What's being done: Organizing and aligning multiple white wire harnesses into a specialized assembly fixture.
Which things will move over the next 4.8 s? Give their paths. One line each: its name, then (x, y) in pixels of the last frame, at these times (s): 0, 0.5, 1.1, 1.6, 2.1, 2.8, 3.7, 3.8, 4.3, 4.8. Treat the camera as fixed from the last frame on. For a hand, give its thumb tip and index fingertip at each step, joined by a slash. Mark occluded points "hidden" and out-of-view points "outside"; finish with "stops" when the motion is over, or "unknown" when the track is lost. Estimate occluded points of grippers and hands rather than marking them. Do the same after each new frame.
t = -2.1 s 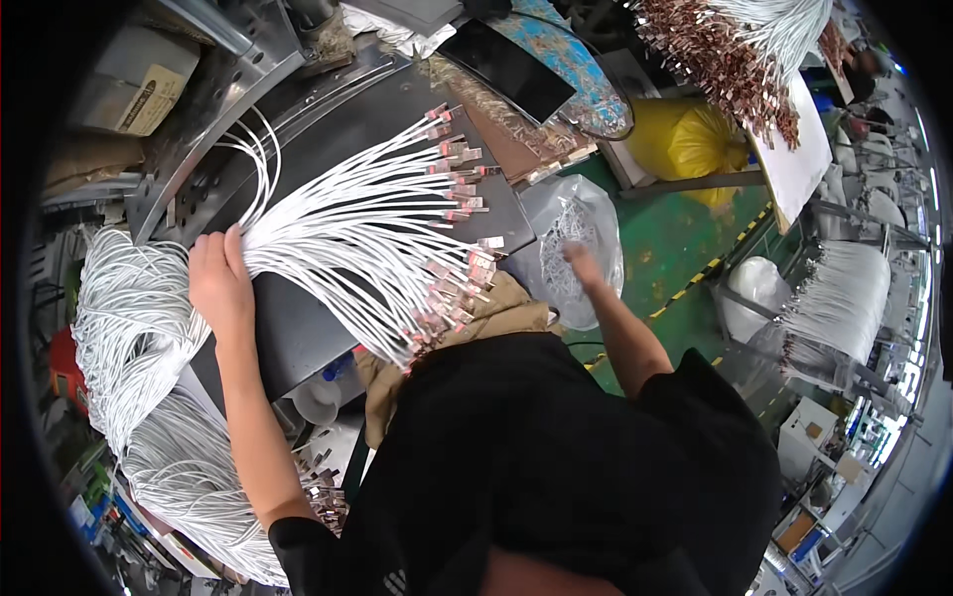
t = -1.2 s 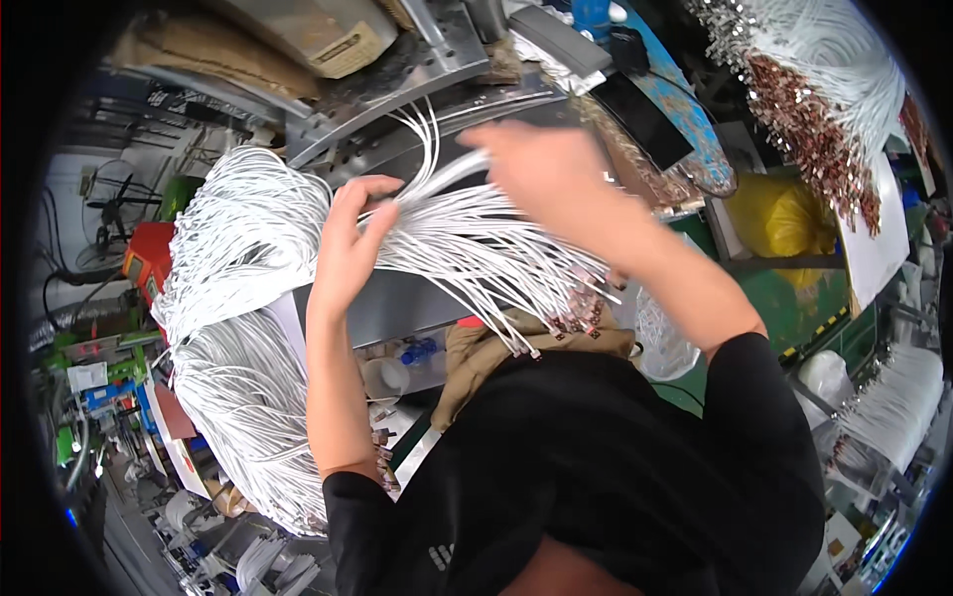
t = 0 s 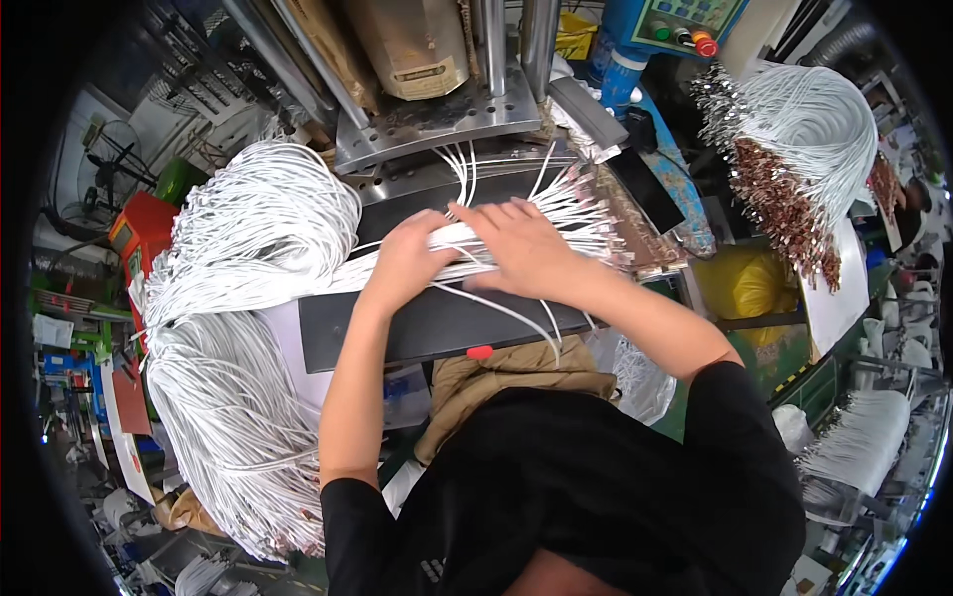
large bundle of white cables with copper plugs: (499, 246) (507, 241) (470, 246) (484, 272) stops
bunch of four white cables: hidden hidden (432, 212) (441, 195) (432, 188) (481, 272) (484, 261) (484, 261) (484, 258) (490, 265)
slotted metal fixture bar: (514, 159) (514, 159) (514, 159) (514, 159) (514, 159) (505, 161) (497, 178) (492, 176) (499, 179) (512, 183)
left hand: (458, 254)/(448, 231) (490, 242)/(481, 216) (413, 231)/(408, 226) (386, 216)/(383, 220) (359, 220)/(355, 224) (500, 194)/(515, 200) (510, 203)/(510, 210) (512, 204)/(512, 210) (510, 198)/(516, 207) (505, 204)/(504, 214)
right hand: (484, 273)/(469, 213) (540, 224)/(518, 180) (480, 237)/(477, 210) (528, 201)/(518, 193) (538, 188)/(517, 175) (524, 179)/(520, 169) (517, 174)/(508, 179) (518, 176)/(511, 178) (517, 189)/(510, 184) (519, 202)/(520, 189)

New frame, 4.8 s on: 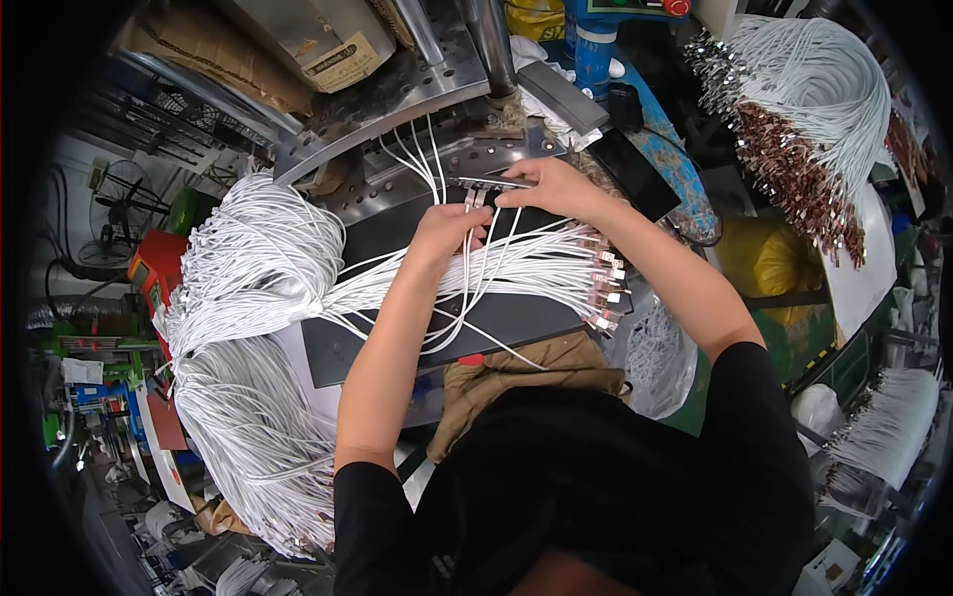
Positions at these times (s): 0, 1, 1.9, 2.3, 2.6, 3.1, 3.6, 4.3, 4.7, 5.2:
bunch of four white cables: (430, 168) (430, 168) (422, 183) (293, 189) (265, 302) hidden hidden hidden hidden hidden
bunch of four white cables: (476, 271) (478, 279) (498, 282) (498, 282) (498, 282) (474, 245) (409, 166) (433, 191) (417, 201) (417, 198)
slotted metal fixture bar: (496, 182) (499, 187) (504, 198) (504, 198) (504, 198) (470, 192) hidden hidden hidden hidden
slotted metal fixture bar: hidden hidden hidden hidden (418, 159) (449, 168) stops
white plastic branched sprue: hidden hidden hidden hidden (429, 168) (393, 200) stops
left hand: (487, 207)/(488, 217) (479, 201)/(486, 222) (429, 142)/(457, 158) (244, 235)/(265, 219) (246, 284)/(257, 296) (505, 266)/(496, 260) (439, 155)/(428, 163) (410, 139)/(395, 112) (398, 160)/(386, 148) (391, 382)/(403, 385)
right hand: (501, 204)/(504, 187) (509, 206)/(508, 191) (448, 74)/(449, 72) (448, 68)/(451, 63) (457, 134)/(459, 119) (525, 177)/(518, 165) (430, 69)/(432, 66) (425, 134)/(429, 105) (441, 152)/(449, 132) (593, 357)/(597, 356)

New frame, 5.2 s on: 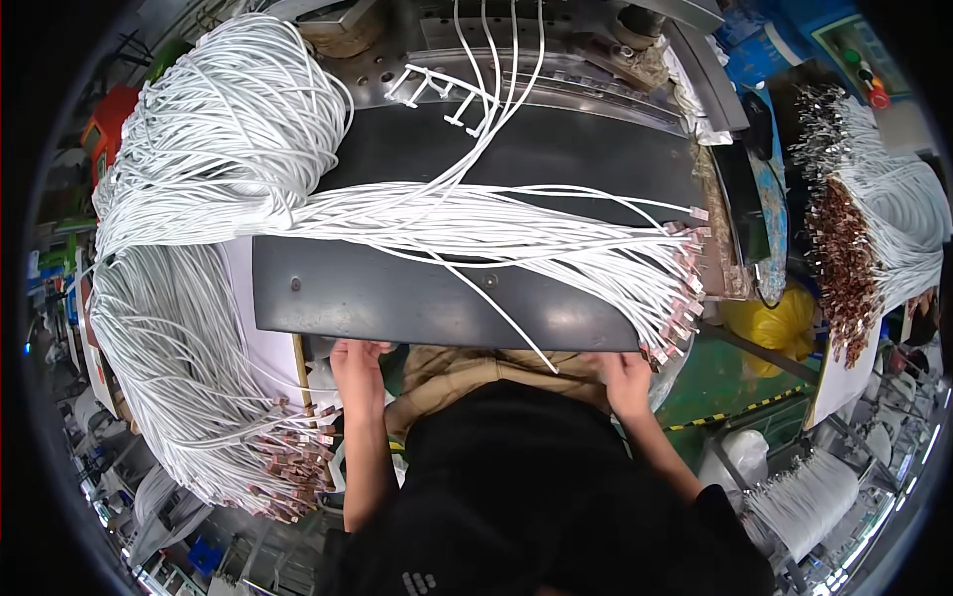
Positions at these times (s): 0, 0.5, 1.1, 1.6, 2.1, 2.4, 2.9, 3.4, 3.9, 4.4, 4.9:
large bundle of white cables with copper plugs: (491, 226) (491, 226) (491, 226) (488, 227) (524, 223) (535, 238) (523, 239) stops
bunch of four white cables: hidden hidden hidden hidden hidden hidden (497, 164) (524, 146) (535, 270) (511, 214) (512, 213)
slotted metal fixture bar: (558, 86) (558, 86) (558, 86) (558, 86) (558, 86) (558, 86) (558, 86) (558, 86) (558, 86) (594, 90) (571, 99)
white plastic branched sprue: (442, 94) (442, 94) (442, 94) (432, 115) (653, 342) hidden hidden hidden hidden hidden hidden
left hand: (354, 328)/(369, 334) (361, 330)/(372, 330) (442, 368)/(433, 352) (577, 278)/(567, 194) (435, 124)/(398, 150) (526, 226)/(487, 227) (427, 175)/(415, 179) (513, 154)/(486, 163) (598, 250)/(607, 255) (529, 130)/(545, 127) (536, 133)/(549, 134)
right hand: (595, 357)/(598, 357) (613, 345)/(612, 331) (574, 387)/(563, 357) (431, 144)/(425, 122) (653, 358)/(652, 361) (739, 299)/(730, 293) (576, 178)/(563, 150) (625, 170)/(616, 145) (632, 143)/(612, 121) (621, 121)/(617, 94) (621, 143)/(616, 102)

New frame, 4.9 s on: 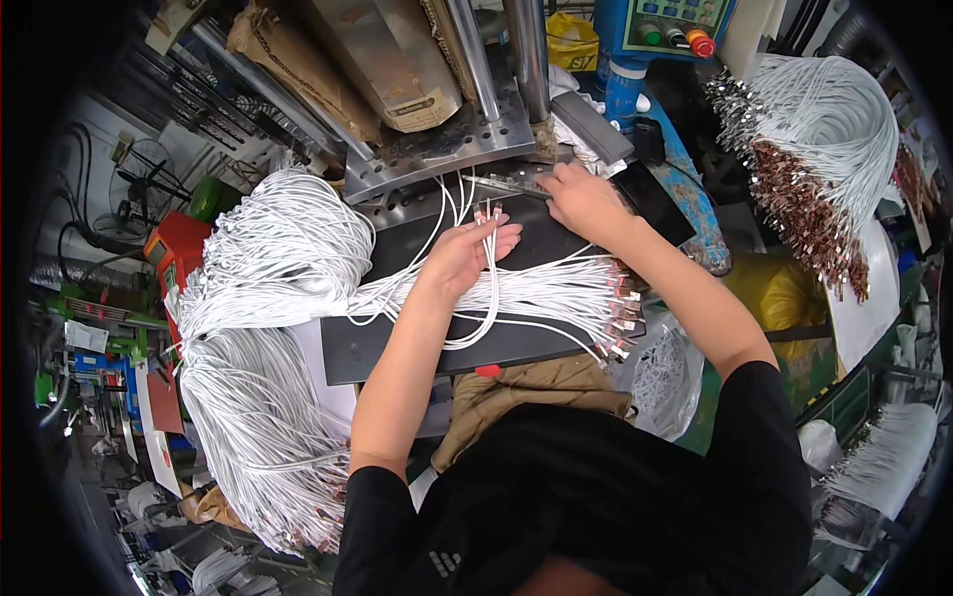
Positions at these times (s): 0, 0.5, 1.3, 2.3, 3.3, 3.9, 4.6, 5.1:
bunch of four white cables: (454, 203) (454, 203) (454, 203) (454, 203) (454, 203) (444, 201) (327, 274) hidden
bunch of four white cables: (491, 276) (493, 280) (498, 286) (501, 284) (504, 306) (515, 304) (515, 304) (489, 268)
slotted metal fixture bar: (509, 186) (509, 196) (515, 188) (518, 202) (516, 220) (520, 224) (520, 224) (485, 198)
white plastic branched sprue: hidden hidden hidden hidden hidden hidden (486, 198) (504, 212)
left hand: (491, 218)/(504, 215) (496, 221)/(511, 227) (514, 229)/(515, 245) (506, 230)/(508, 243) (491, 241)/(494, 255) (462, 179)/(474, 192) (312, 263)/(323, 284) (515, 281)/(510, 278)
right hand: (557, 204)/(542, 176) (522, 202)/(521, 198) (529, 203)/(525, 196) (527, 215)/(526, 210) (530, 241)/(531, 225) (470, 97)/(476, 97) (515, 173)/(520, 153) (526, 195)/(526, 184)

